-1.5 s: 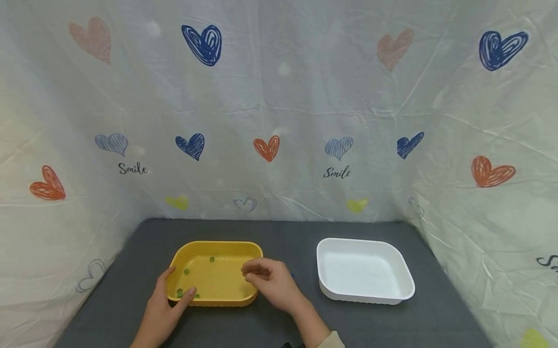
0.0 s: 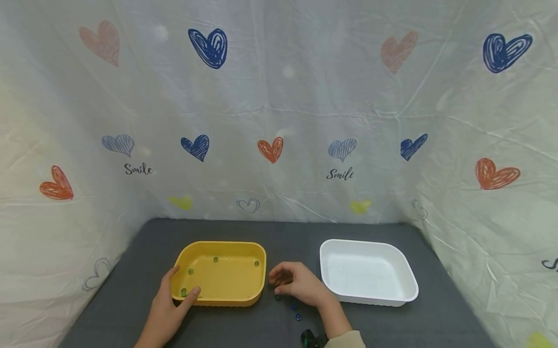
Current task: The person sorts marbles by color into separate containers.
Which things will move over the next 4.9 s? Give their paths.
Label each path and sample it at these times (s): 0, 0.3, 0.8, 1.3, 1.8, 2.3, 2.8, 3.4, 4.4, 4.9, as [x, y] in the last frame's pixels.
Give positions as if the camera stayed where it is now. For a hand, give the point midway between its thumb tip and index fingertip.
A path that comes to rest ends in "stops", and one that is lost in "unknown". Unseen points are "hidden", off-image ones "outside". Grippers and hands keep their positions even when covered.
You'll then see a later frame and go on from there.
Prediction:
green glass marble: [278, 298] [278, 298] [279, 298] [278, 297] [277, 289] [274, 271] [254, 273] [245, 275] [217, 292] [217, 292]
right hand: [269, 285] [271, 290] [271, 293] [270, 293] [269, 283] [270, 267] [250, 274] [240, 276] stops

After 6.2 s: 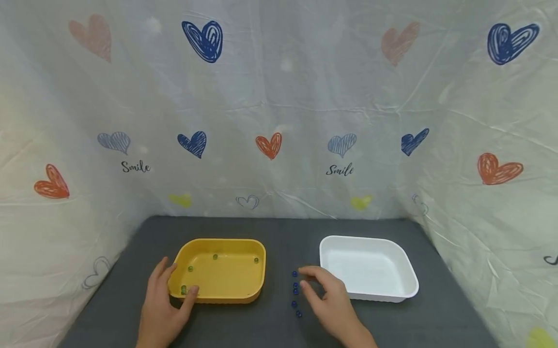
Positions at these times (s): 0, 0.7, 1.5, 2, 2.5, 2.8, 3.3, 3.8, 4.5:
light blue glass marble: [299, 314] [299, 314] [299, 314] hidden hidden hidden [317, 310] [336, 293] [358, 259]
left hand: [185, 273] [287, 328] [307, 320] [312, 316] [311, 318] [311, 318] [316, 314] [334, 297] [354, 263]
right hand: [296, 279] [376, 272] [397, 271] stops

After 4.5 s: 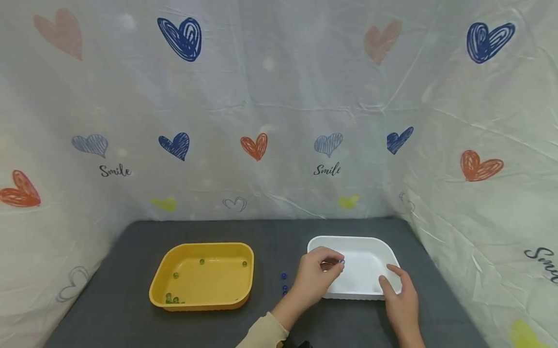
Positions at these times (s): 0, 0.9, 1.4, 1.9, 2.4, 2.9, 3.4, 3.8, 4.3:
light blue glass marble: [342, 262] [349, 265] [373, 281] stops
left hand: [343, 263] [347, 268] [347, 268] [336, 261] [307, 264] [292, 273] [286, 273] [291, 277] [290, 280]

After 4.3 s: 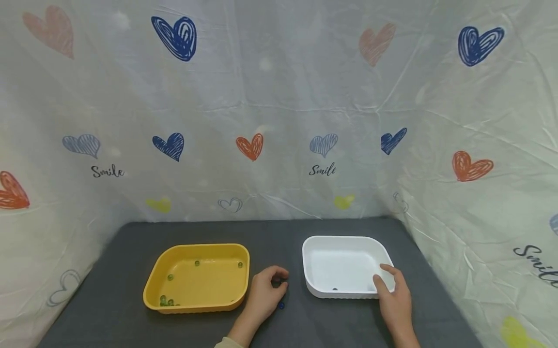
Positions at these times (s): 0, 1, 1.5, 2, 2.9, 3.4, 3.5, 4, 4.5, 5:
dark blue glass marble: [285, 279] [286, 273] [305, 264] [335, 261] [364, 288] stops
left hand: [286, 280] [286, 274] [304, 266] [332, 262] [333, 259] [334, 260] [332, 259] [298, 256] [289, 276] [283, 285]

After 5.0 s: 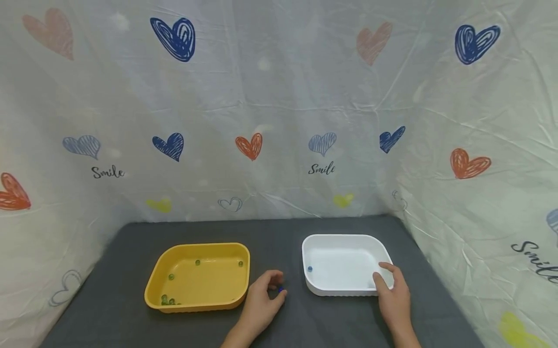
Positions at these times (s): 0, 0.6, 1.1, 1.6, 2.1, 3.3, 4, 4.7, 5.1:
dark blue glass marble: [280, 288] [281, 288] [282, 288] [282, 289] [282, 288] [313, 261] [338, 254] [342, 285] [342, 285]
left hand: [284, 283] [283, 286] [283, 289] [283, 290] [283, 290] [315, 264] [339, 258] stops

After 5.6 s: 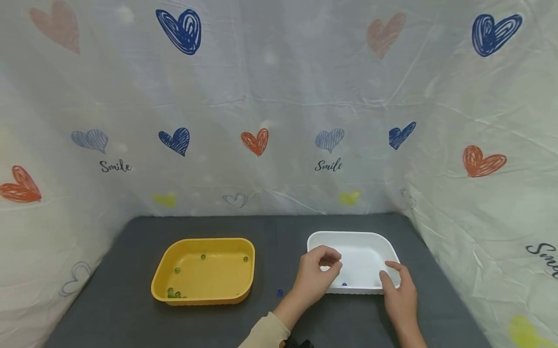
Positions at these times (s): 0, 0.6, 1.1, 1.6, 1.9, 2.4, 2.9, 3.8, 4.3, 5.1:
dark blue glass marble: [280, 293] hidden hidden hidden hidden hidden [286, 285] [285, 283] [292, 283] [310, 262]
left hand: [339, 262] [306, 274] [291, 283] [286, 286] [283, 292] [284, 292] [287, 287] [286, 285] [291, 285] [311, 264]

